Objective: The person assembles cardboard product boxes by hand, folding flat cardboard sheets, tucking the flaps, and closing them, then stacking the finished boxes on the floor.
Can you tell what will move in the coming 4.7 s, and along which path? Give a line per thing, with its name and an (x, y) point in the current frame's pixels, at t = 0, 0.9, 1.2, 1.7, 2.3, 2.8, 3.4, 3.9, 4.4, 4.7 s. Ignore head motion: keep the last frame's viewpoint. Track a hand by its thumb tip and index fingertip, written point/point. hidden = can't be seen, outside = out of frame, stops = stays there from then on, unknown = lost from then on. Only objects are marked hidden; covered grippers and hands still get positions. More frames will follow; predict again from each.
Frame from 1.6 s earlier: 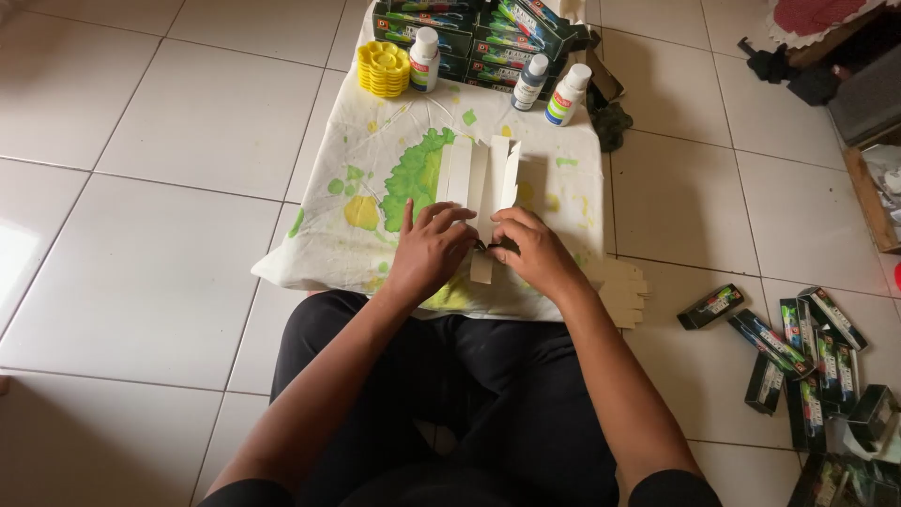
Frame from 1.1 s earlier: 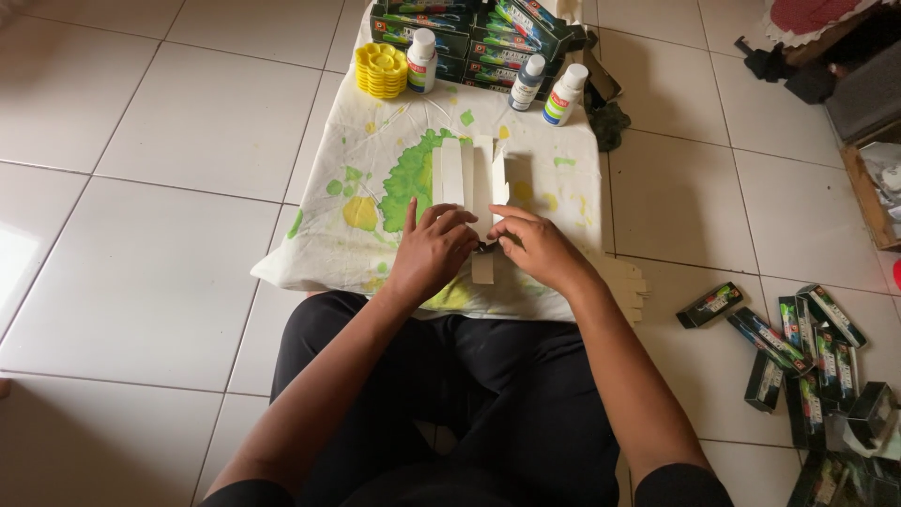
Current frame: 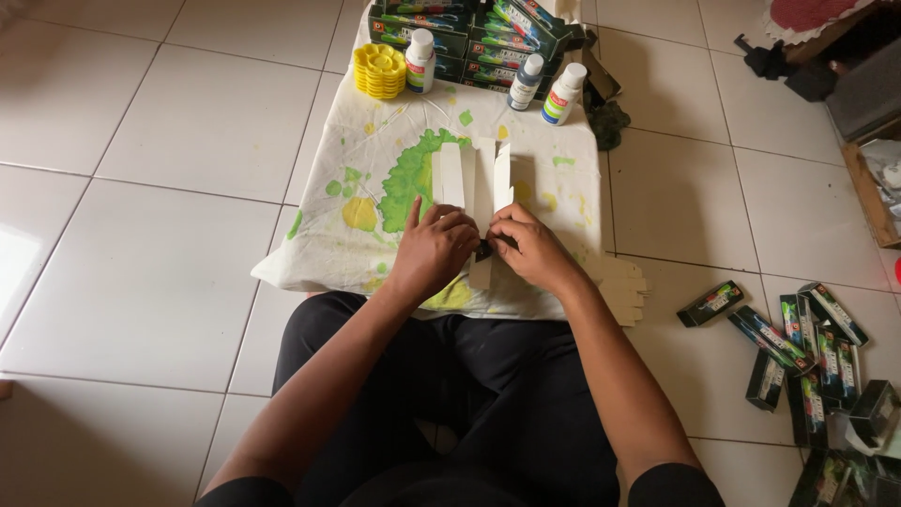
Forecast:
dark green printed cardboard box: (474, 197) (483, 192) (487, 192) (486, 196) (488, 194) (488, 192) (491, 188) (500, 190) (489, 208) (472, 214)
left hand: (478, 243)/(472, 241) (469, 249)/(483, 241) (456, 281)/(490, 230) (476, 245)/(471, 241) (471, 243)/(470, 209) (477, 267)/(439, 238) (475, 253)/(464, 230) (471, 248)/(463, 226) (441, 247)/(429, 225) (410, 219)/(411, 199)
right hand: (493, 245)/(494, 244) (491, 250)/(488, 248) (496, 251)/(493, 248) (498, 255)/(491, 246) (492, 247)/(496, 240) (489, 250)/(497, 240) (477, 248)/(488, 240) (472, 244)/(483, 252) (556, 232)/(553, 204) (560, 246)/(550, 207)

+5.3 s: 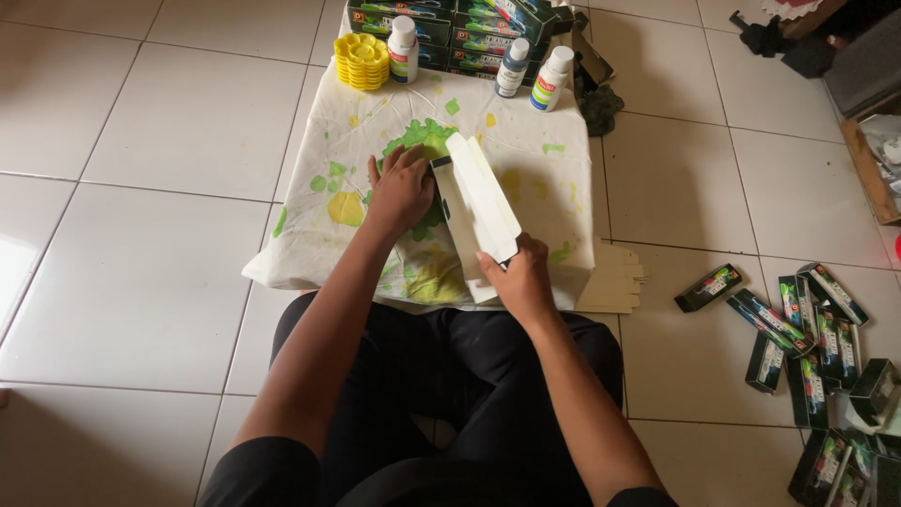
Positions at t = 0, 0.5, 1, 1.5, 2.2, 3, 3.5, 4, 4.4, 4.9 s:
dark green printed cardboard box: (476, 214) (475, 219) (476, 223) (471, 214) (464, 212) (463, 213) (464, 212) (461, 209) (464, 199) (461, 192)
left hand: (429, 181)/(430, 169) (414, 214)/(435, 149) (440, 273)/(441, 267) (451, 263)/(446, 260) (451, 261)/(450, 260) (455, 265)/(450, 262) (453, 264)/(447, 260) (447, 258)/(451, 251) (436, 280)/(462, 230) (451, 256)/(449, 248)
right hand: (473, 254)/(500, 251) (519, 256)/(528, 196) (497, 283)/(478, 262) (468, 271)/(467, 265) (467, 268)/(463, 263) (466, 269)/(457, 264) (463, 265)/(463, 262) (466, 271)/(467, 256) (471, 247)/(472, 246) (478, 262)/(468, 247)

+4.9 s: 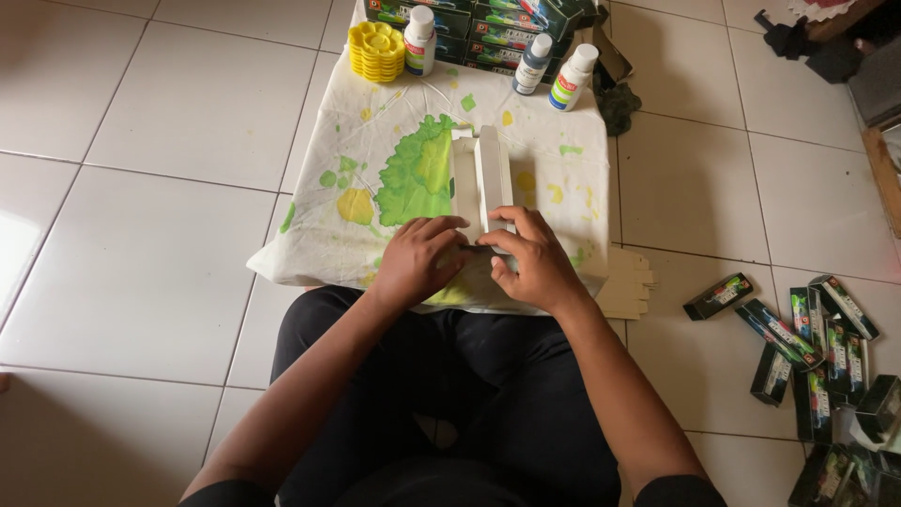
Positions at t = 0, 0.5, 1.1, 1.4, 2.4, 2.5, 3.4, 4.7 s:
right hand: (492, 263)/(483, 247) (484, 242)/(482, 236) (477, 252)/(480, 237) (480, 255)/(480, 238) (478, 251)/(482, 242) (480, 252)/(487, 247) (481, 246)/(496, 243) (505, 239)/(487, 229)

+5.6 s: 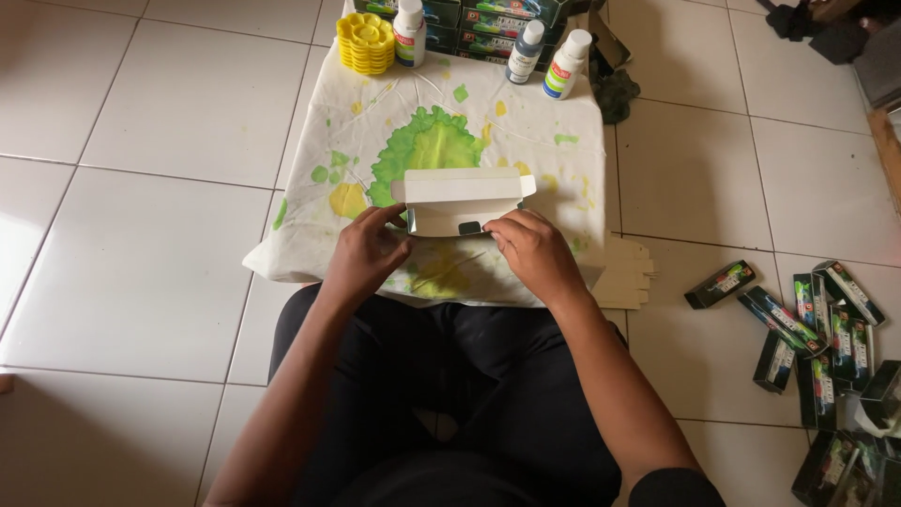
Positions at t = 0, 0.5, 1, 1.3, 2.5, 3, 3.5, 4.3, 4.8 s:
left hand: (414, 244)/(405, 208) (406, 235)/(403, 208) (408, 236)/(405, 209) (406, 234)/(399, 180) (402, 218)/(412, 191) (406, 219)/(415, 204) (405, 220)/(417, 206) (408, 221)/(418, 209) (408, 220)/(407, 192)
right hand: (495, 233)/(486, 229) (517, 218)/(523, 193) (523, 206)/(524, 190) (525, 208)/(526, 192) (519, 206)/(505, 193) (512, 216)/(501, 203) (512, 221)/(497, 211) (508, 225)/(494, 212) (513, 226)/(525, 173)

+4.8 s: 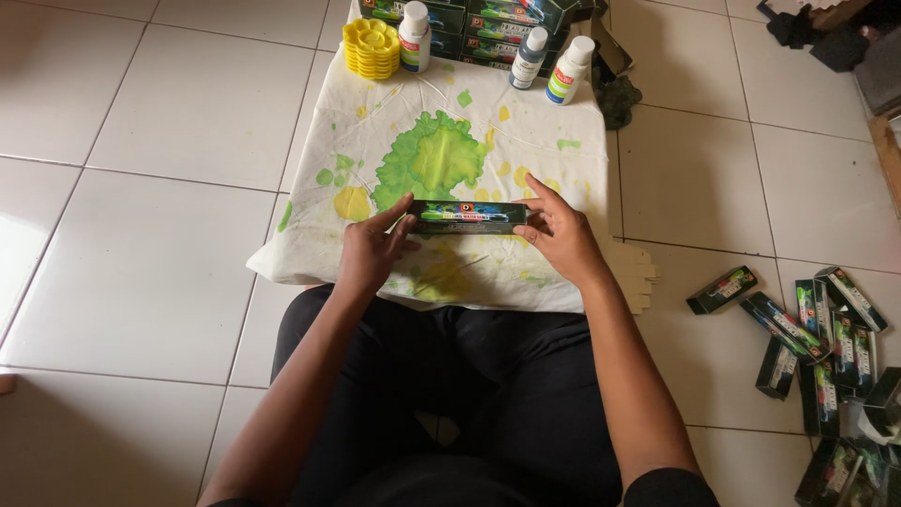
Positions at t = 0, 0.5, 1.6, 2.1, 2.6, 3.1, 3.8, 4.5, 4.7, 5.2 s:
dark green printed cardboard box: (467, 217) (509, 204) (753, 301) stops
dark green printed cardboard box: (629, 277) (629, 277) (629, 277) (629, 277) (628, 257) (677, 179) (445, 186) (459, 200) (465, 210) (466, 208)
left hand: (413, 222)/(412, 195) (408, 228)/(407, 182) (381, 198)/(375, 170) (381, 197)/(374, 169) (380, 200)/(374, 171) (382, 201)/(370, 172) (410, 250)/(425, 221) (428, 244)/(429, 226) (432, 237)/(417, 225) (431, 223)/(403, 221)
right hand: (518, 230)/(530, 177) (543, 233)/(551, 206) (579, 285)/(596, 262) (587, 290)/(596, 266) (611, 294)/(613, 271) (689, 163)/(692, 142) (424, 271)/(425, 269) (506, 249)/(502, 231) (505, 234)/(503, 206) (500, 237)/(508, 215)

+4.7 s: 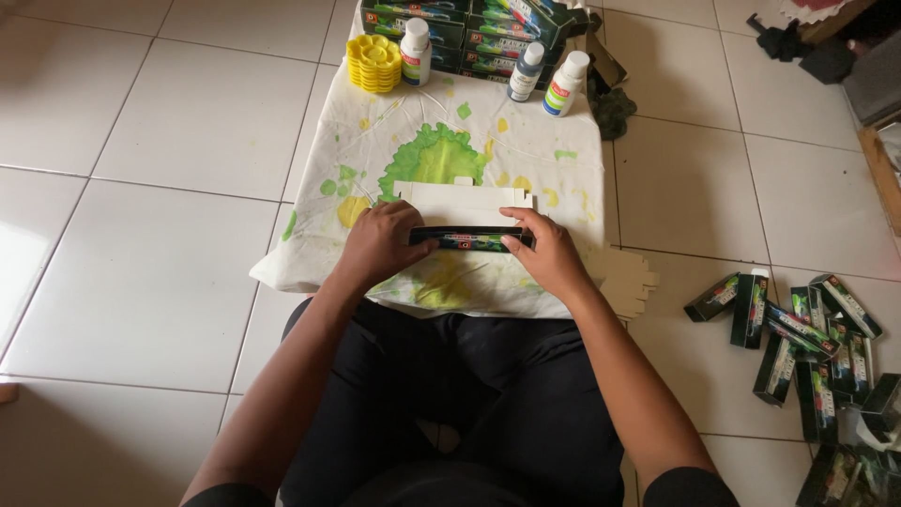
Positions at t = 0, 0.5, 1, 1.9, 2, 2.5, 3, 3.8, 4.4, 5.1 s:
left hand: (431, 245)/(417, 233) (430, 231)/(402, 230) (429, 234)/(441, 230) (446, 254)/(452, 226) (446, 257)/(453, 226) (445, 258)/(450, 227) (445, 263)/(450, 229) stops
right hand: (503, 242)/(500, 214) (499, 244)/(506, 223) (501, 250)/(494, 231) (446, 291)/(443, 248) (448, 293)/(444, 249) (454, 296)/(448, 255) (519, 224)/(519, 204) (453, 297)/(445, 253) (458, 290)/(451, 256) (517, 219)/(508, 203)

